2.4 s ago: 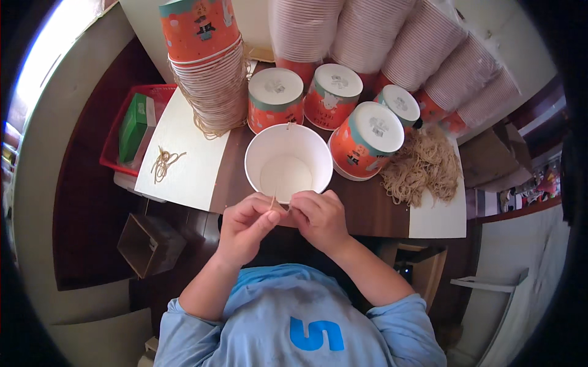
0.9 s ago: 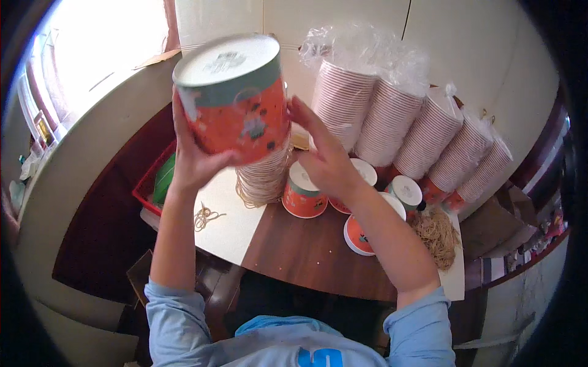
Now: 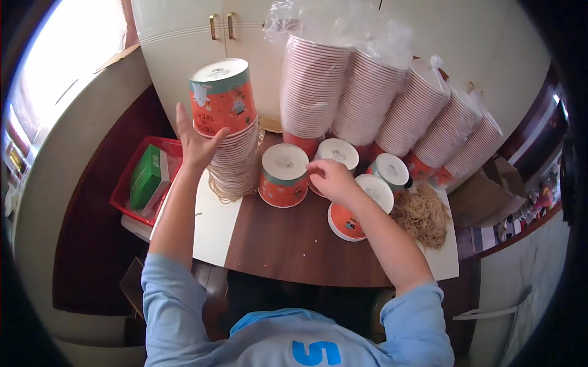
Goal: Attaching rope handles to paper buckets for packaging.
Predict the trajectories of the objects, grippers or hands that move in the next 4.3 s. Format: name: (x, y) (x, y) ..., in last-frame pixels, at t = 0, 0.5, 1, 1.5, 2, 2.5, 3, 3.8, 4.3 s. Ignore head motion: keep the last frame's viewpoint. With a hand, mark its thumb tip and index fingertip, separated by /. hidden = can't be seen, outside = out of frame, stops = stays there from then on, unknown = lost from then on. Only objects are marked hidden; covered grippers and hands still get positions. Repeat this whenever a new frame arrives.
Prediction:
orange paper bucket: (284, 175) (290, 185) (302, 239) (303, 241) stops
piece of tan twine: hidden hidden hidden hidden hidden hidden (428, 231) (381, 278) (376, 266)
left hand: (226, 131)/(182, 105) (265, 239)/(260, 227) (271, 237)/(265, 219) (270, 245)/(266, 221) (274, 248)/(260, 225) (263, 252)/(255, 231) (276, 252)/(272, 235) (381, 274)/(383, 269) (326, 287)/(335, 295)
right hand: (312, 176)/(308, 166) (298, 203)/(302, 190) (346, 237)/(332, 232) (339, 254)/(332, 257) (395, 247)/(395, 247) (392, 236)/(393, 234) (434, 206)/(431, 210) (391, 255)/(387, 258) (421, 240)/(418, 246)

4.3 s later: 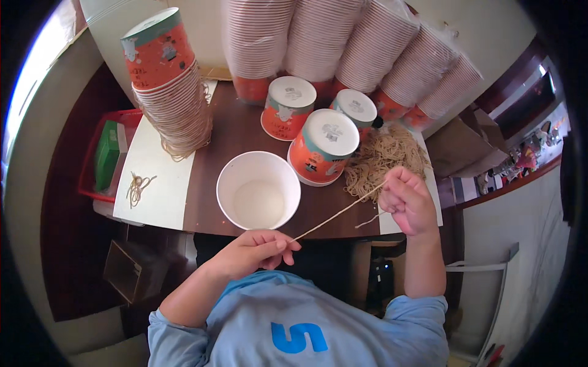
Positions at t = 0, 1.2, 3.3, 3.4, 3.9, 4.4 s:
orange paper bucket: (258, 191) (258, 191) (258, 191) (258, 191) (258, 191) (282, 202)
piece of tan twine: (340, 212) (314, 240) (304, 228) (304, 227) (299, 204) (264, 181)
left hand: (284, 240)/(297, 250) (302, 241)/(303, 254) (289, 243)/(292, 245) (290, 245)/(292, 245) (231, 183)/(230, 175) (245, 199)/(238, 181)
right hand: (393, 178)/(391, 185) (305, 251)/(297, 234) (302, 246)/(302, 241) (304, 246)/(304, 240) (277, 179)/(279, 175) (253, 185)/(256, 188)

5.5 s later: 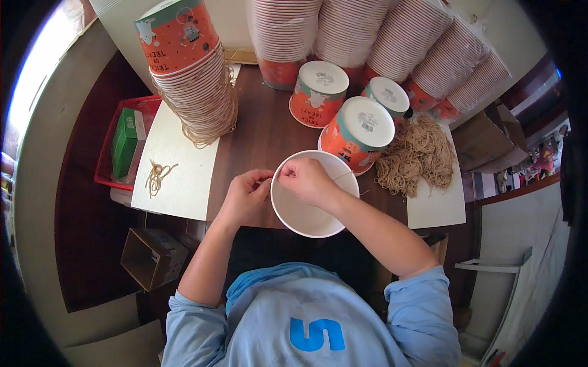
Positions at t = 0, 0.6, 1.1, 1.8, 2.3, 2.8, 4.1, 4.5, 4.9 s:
orange paper bucket: (314, 194) (324, 183) (307, 168) (302, 163) (301, 164) (298, 164) (274, 165) (272, 165) (267, 165)
piece of tan twine: (338, 179) (280, 206) (301, 211) (287, 214) (286, 213) (285, 209) (273, 210) stops
left hand: (272, 177)/(275, 175) (269, 205)/(269, 207) (277, 227)/(278, 230) (288, 232)/(285, 230) (283, 234)/(281, 221) (282, 224)/(284, 210) (272, 213)/(274, 216) stops
right hand: (281, 179)/(284, 182) (310, 226)/(314, 190) (308, 224)/(307, 217) (290, 230)/(294, 227) (288, 225)/(288, 226) (291, 221)/(294, 217) (281, 212)/(275, 210) (279, 216)/(275, 210) (281, 208)/(275, 208)

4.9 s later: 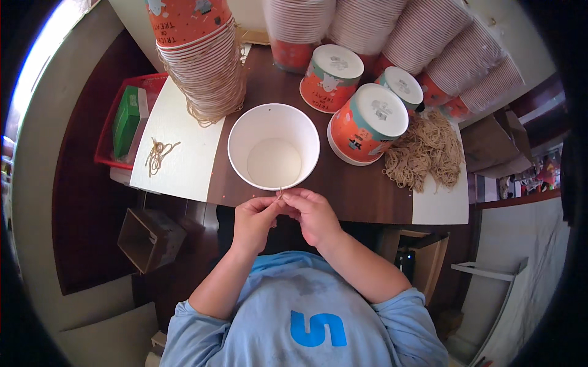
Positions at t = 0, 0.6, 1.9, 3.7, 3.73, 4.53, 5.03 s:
left hand: (280, 200)/(282, 202) (277, 202)/(279, 200) (276, 207)/(274, 201) (274, 201)/(273, 196) (274, 201)/(273, 196) (273, 208)/(275, 208) (278, 218)/(279, 218)
right hand: (287, 193)/(280, 193) (288, 192)/(280, 193) (288, 192)/(281, 191) (286, 196)/(285, 195) (287, 196)/(286, 194) (293, 194)/(295, 191) (287, 207)/(284, 201)

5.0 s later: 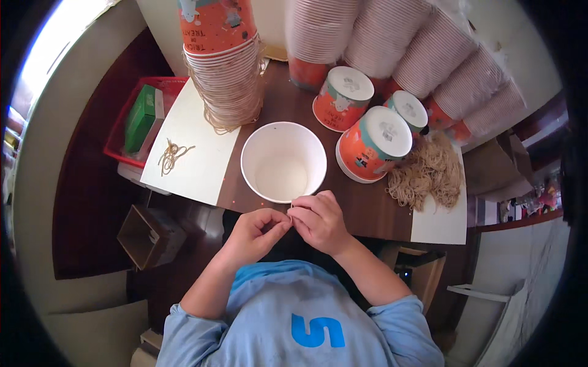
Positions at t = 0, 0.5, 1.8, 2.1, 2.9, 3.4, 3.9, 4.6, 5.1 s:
orange paper bucket: (283, 162) (287, 163) (321, 172) (324, 165) (324, 169) (324, 169) (323, 172) (323, 172) (324, 159)
piece of tan twine: (291, 213) (300, 214) (319, 176) (309, 179) (310, 193) (320, 192) (325, 193) (324, 192) (346, 150)
left hand: (286, 225)/(287, 225) (282, 232)/(289, 232) (294, 180)/(290, 194) (314, 180)/(312, 195) (304, 188)/(307, 199) (291, 168)/(289, 166) (284, 147)/(288, 145) (286, 151)/(291, 147) (286, 179)/(286, 176)
right hand: (295, 216)/(293, 209) (313, 202)/(313, 197) (337, 178)/(341, 159) (296, 196)/(292, 160) (317, 195)/(316, 190) (310, 173)/(310, 169) (302, 151)/(303, 154) (300, 149)/(300, 152) (294, 172)/(295, 173)

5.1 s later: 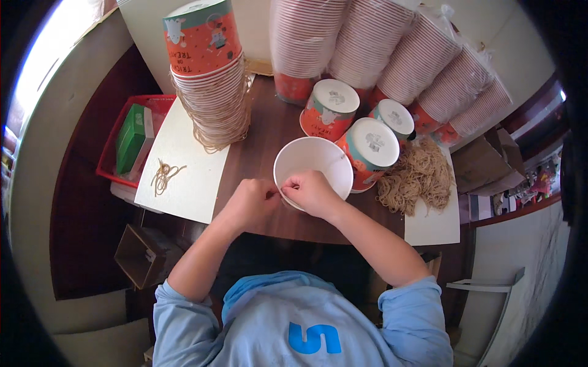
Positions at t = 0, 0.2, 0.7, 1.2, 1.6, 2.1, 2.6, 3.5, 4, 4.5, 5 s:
orange paper bucket: (313, 174) (311, 177) (310, 181) (308, 183) (309, 189) (315, 187) (311, 192) (284, 183) (284, 182) (284, 183) (279, 184)
piece of tan twine: (334, 163) (329, 164) (324, 167) (285, 234) (330, 195) (325, 170) (283, 218) (275, 224) (276, 208) (281, 210) (277, 226)
left hand: (277, 195)/(277, 192) (281, 206)/(278, 202) (281, 210)/(278, 207) (278, 260)/(278, 258) (272, 231)/(275, 232) (285, 234)/(289, 233) (277, 231)/(282, 229) (274, 233)/(270, 231) (275, 234)/(272, 230) (279, 238)/(279, 232) (274, 231)/(275, 228)
right hand: (285, 188)/(286, 188) (287, 197)/(288, 197) (288, 204)/(286, 201) (303, 241)/(295, 222) (304, 250)/(296, 241) (284, 225)/(281, 219) (294, 234)/(295, 230) (284, 233)/(278, 229) (290, 223)/(280, 224) (289, 225)/(283, 224) (294, 223)/(292, 219)

